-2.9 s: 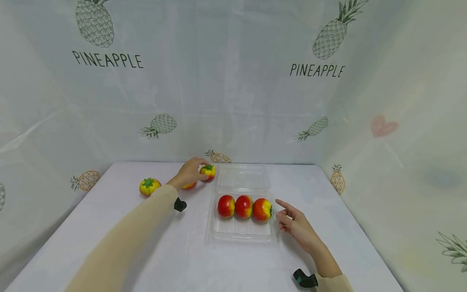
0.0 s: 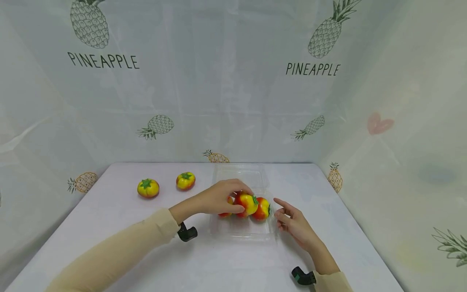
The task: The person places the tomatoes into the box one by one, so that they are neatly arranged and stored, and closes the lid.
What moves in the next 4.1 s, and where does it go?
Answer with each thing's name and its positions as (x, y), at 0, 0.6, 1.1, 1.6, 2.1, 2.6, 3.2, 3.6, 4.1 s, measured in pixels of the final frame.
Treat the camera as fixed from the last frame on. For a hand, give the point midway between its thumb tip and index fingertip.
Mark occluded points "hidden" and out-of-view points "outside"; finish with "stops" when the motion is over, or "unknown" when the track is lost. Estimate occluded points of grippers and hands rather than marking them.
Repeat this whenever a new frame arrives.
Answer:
red and yellow tomato: (247, 204) (259, 219) (261, 221) stops
left hand: (250, 205) (263, 220) (267, 221) (269, 222) (270, 224) (269, 225) (270, 225) (269, 226) (265, 222)

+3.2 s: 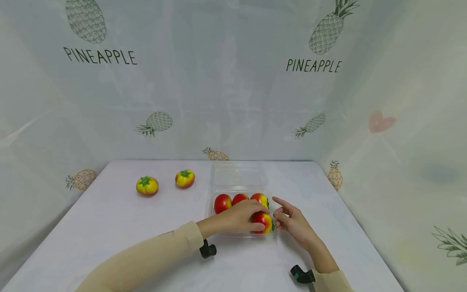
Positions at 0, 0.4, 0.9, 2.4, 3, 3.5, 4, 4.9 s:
red and yellow tomato: (185, 178) (185, 178) (185, 178) (185, 178) (185, 178) (185, 178) (185, 177) (197, 175)
left hand: (269, 224) (269, 224) (265, 220) (191, 174) (184, 175) (184, 179) (184, 178) (196, 177)

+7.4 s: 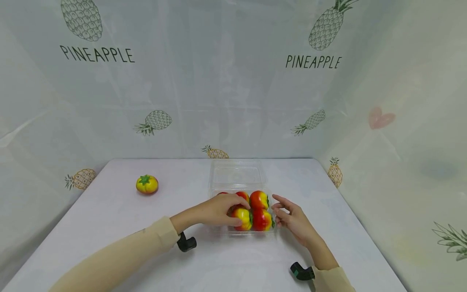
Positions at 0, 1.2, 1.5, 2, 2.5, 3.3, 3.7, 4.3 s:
left hand: (247, 220) (249, 224) (250, 225) (251, 225) (250, 224) (229, 207) (205, 193) (160, 178)

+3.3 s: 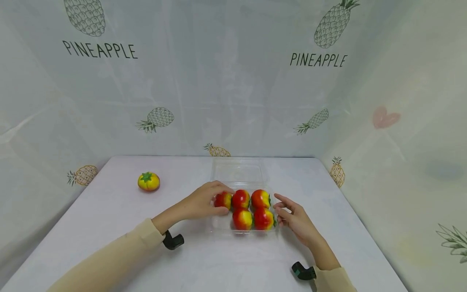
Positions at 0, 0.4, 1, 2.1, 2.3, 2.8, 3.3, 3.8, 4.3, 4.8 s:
red and yellow tomato: (149, 182) (149, 182) (149, 182) (152, 181) (153, 181) (158, 182) (168, 181) (186, 184) (203, 196) (217, 207)
left hand: (231, 206) (207, 192) (162, 176) (147, 182) (149, 182) (156, 183) (168, 183) (186, 186) (205, 197) (220, 209)

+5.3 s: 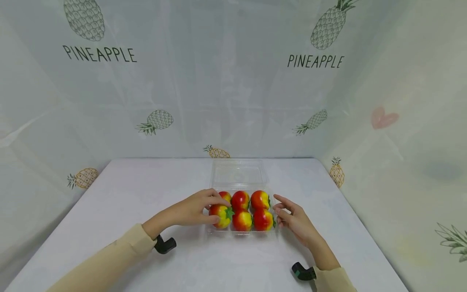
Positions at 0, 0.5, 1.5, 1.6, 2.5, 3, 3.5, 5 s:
left hand: (225, 217) (227, 220) (227, 219) (228, 218) (230, 223) (229, 223) stops

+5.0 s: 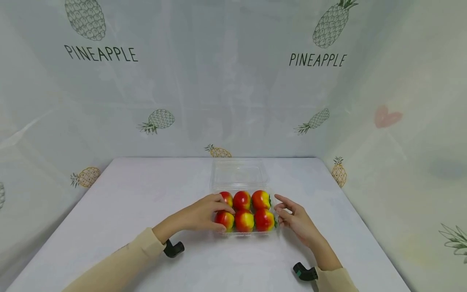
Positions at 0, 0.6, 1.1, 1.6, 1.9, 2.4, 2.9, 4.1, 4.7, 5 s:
clear plastic box lid: (239, 172) (239, 172) (239, 172) (239, 172) (239, 172) (239, 172) (240, 170) (242, 159) (241, 162) (241, 165)
left hand: (230, 226) (230, 224) (225, 209) (212, 175) (210, 171) (211, 171) (212, 167) (211, 162) (208, 164) (208, 170)

